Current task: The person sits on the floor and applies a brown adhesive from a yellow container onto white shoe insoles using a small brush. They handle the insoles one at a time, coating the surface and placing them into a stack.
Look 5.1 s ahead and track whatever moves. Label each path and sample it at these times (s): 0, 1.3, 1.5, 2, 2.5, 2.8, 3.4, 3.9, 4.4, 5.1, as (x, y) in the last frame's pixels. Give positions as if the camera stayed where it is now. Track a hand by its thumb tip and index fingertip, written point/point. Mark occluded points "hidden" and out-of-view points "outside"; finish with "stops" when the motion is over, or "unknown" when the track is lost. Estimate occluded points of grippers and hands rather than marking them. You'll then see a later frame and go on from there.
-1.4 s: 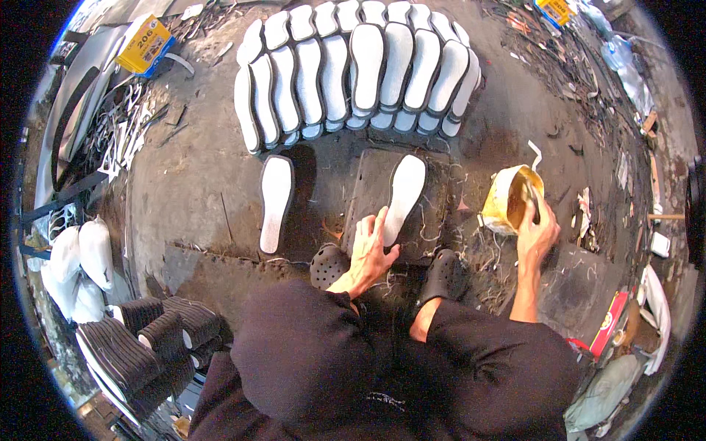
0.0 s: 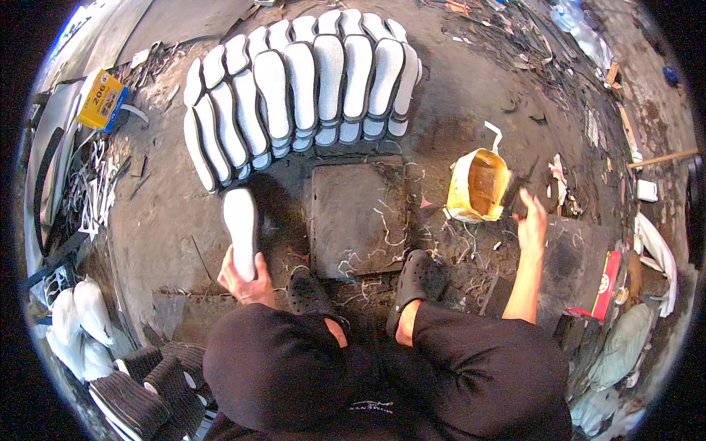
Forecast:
small dark glue brush: (518, 190) (408, 162) (365, 208) (351, 162) (348, 186) (370, 187) (371, 228) (345, 171) (348, 234) (493, 220)
white insole with black rim: (242, 232) (348, 217) (354, 224) (357, 221) (356, 226) (358, 224) (364, 207) (360, 213) (359, 206) (346, 210)
left hand: (259, 258)/(231, 247) (354, 256)/(339, 232) (367, 268)/(353, 235) (358, 280)/(350, 245) (357, 279)/(350, 244) (358, 279)/(349, 243) (351, 267)/(343, 234) (358, 265)/(345, 235) (323, 257)/(320, 246) (354, 261)/(328, 231)
right hand: (518, 193)/(516, 192) (406, 178)/(405, 172) (368, 199)/(376, 192) (360, 170)/(346, 163) (360, 185)/(343, 183) (383, 194)/(365, 190) (380, 234)/(365, 226) (354, 176)/(345, 172) (355, 236)/(342, 232) (491, 226)/(489, 210)

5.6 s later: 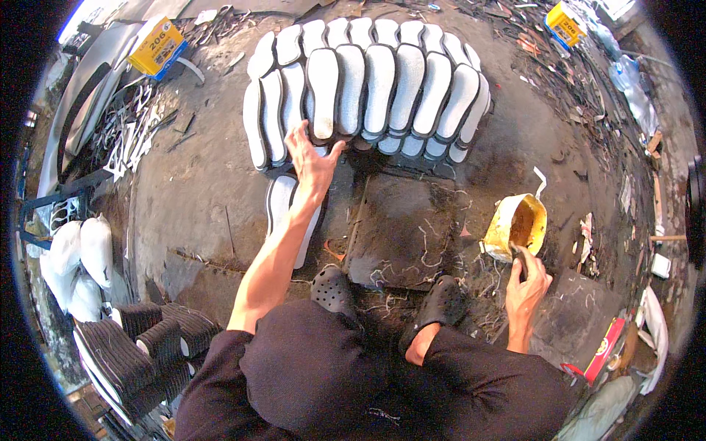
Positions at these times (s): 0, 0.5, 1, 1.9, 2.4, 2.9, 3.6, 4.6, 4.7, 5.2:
small dark glue brush: (518, 256) (537, 225) (469, 221) (413, 227) (392, 261) (378, 221) (430, 230) (521, 254) (534, 236) (554, 238)
white insole with black rim: (306, 234) (318, 218) (404, 231) (396, 231) (405, 222) (398, 227) (300, 99) stops
white insole with black rim: (279, 207) (279, 207) (279, 207) (279, 207) (279, 207) (279, 207) (279, 207) (279, 207) (287, 210) (346, 212)
left hand: (335, 145)/(299, 121) (300, 253)/(278, 228) (393, 269)/(389, 242) (387, 278)/(389, 248) (372, 273)/(378, 246) (382, 274)/(378, 246) (372, 257)/(362, 232) (309, 185)/(278, 164) (295, 222)/(266, 201) (343, 253)/(321, 230)
right hand: (519, 258)/(523, 245) (528, 216)/(536, 210) (466, 236)/(465, 228) (427, 229)/(413, 215) (408, 266)/(396, 256) (391, 209)/(380, 210) (437, 241)/(433, 227) (518, 253)/(525, 241) (529, 236)/(537, 225) (552, 233)/(550, 230)

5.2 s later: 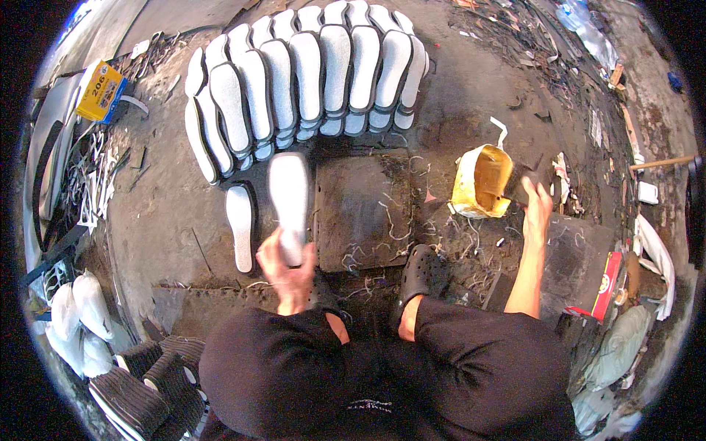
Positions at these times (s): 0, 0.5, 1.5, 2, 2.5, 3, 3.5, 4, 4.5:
small dark glue brush: (523, 184) (368, 196) (379, 171) (383, 160) (363, 185) (454, 180) (482, 214) (503, 172) (515, 211)
white insole with black rim: (289, 206) (360, 218) (362, 206) (367, 203) (366, 208) (365, 205) (214, 136) (211, 123) (211, 123)
white insole with black rim: (239, 226) (239, 226) (239, 226) (239, 226) (239, 226) (239, 226) (239, 224) (239, 223) (256, 228)
left hand: (308, 247)/(280, 230) (364, 268)/(357, 234) (363, 256)/(354, 224) (356, 260)/(344, 233) (349, 260)/(339, 235) (362, 251)/(342, 217) (239, 176)/(202, 169) (255, 245)/(222, 234) (277, 249)/(240, 237)
right hand: (519, 179)/(517, 177) (371, 193)/(377, 188) (390, 179)/(379, 171) (377, 167)/(377, 158) (370, 189)/(358, 182) (459, 178)/(458, 165) (484, 217)/(485, 203) (501, 173)/(507, 162) (516, 206)/(512, 202)

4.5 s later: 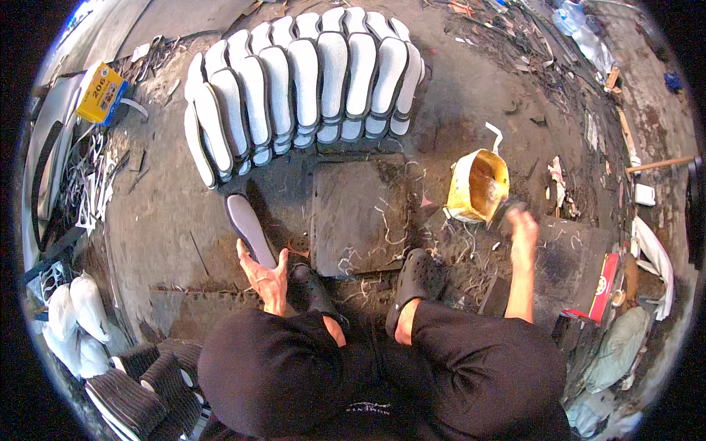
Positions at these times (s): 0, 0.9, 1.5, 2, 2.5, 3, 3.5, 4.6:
small dark glue brush: (509, 215) (359, 171) (377, 194) (358, 251) (342, 178) (348, 256) (474, 229) hidden
white insole with black rim: (252, 233) (351, 221) (354, 216) (356, 209) (354, 216) (351, 208) (353, 209) (192, 152)
left hand: (273, 254)/(236, 242) (355, 277)/(345, 240) (358, 269)/(350, 234) (346, 269)/(340, 238) (351, 265)/(339, 238) (314, 264)/(310, 243) (362, 259)/(338, 223) (235, 220)/(210, 222)
right hand: (510, 209)/(505, 206) (364, 176)/(359, 170) (385, 203)/(372, 192) (373, 253)/(359, 245) (353, 184)/(342, 184) (362, 249)/(352, 238) (475, 229)/(478, 215) (508, 216)/(520, 208)

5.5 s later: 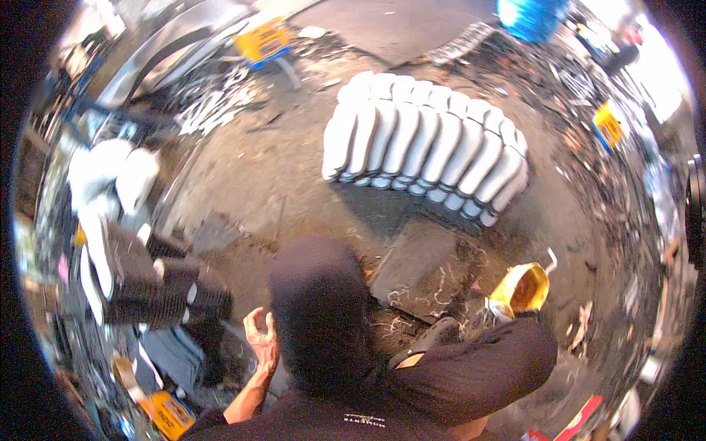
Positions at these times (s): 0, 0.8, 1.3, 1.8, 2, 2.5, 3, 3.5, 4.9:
stack of black-edged white insoles: (125, 261) (125, 261) (121, 266) (118, 246) (114, 223) (272, 175) (276, 190) stops
left hand: (265, 319)/(258, 312) (142, 329)/(180, 314) (135, 311)/(166, 292) (133, 279)/(147, 265) (148, 254)/(155, 243) (293, 210)/(303, 204) (191, 330)/(193, 326) (92, 316)/(118, 313) (100, 311)/(120, 302)
right hand: (562, 338)/(564, 338) (160, 193)/(178, 178) (107, 254)/(136, 216) (108, 226)/(129, 231) (112, 197)/(123, 212) (292, 166)/(296, 164) (307, 193)/(322, 172) (340, 191)/(344, 170) (323, 205)/(323, 192)

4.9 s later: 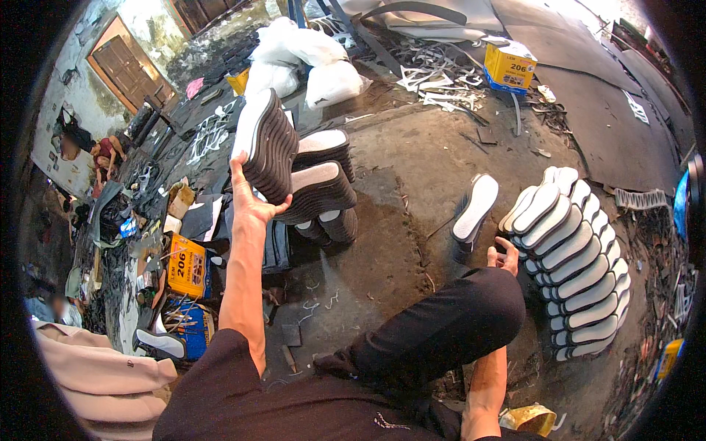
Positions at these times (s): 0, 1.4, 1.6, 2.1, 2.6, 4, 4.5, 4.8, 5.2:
stack of black-edged white insoles: (266, 146) (285, 108) (354, 84) (415, 142) (381, 146) (445, 198) (442, 204) (445, 205) (440, 208)
dark brown insole: hidden hidden (456, 145) (456, 145) (456, 145) (456, 145) (456, 145) (456, 145) (430, 157)
left hand: (243, 151)/(261, 160) (266, 140)/(285, 138) (340, 123)/(347, 119) (406, 166)/(417, 164) (386, 179)/(395, 173) (433, 209)/(427, 205) (445, 193)/(424, 196) (449, 194)/(455, 210) (420, 186)/(406, 170)
right hand: (491, 248)/(499, 238) (295, 130)/(309, 122) (371, 109)/(372, 99) (426, 158)/(422, 152) (401, 166)/(394, 158) (442, 248)/(437, 251) (480, 219)/(490, 220) (470, 217)/(484, 211) (491, 241)/(496, 237)

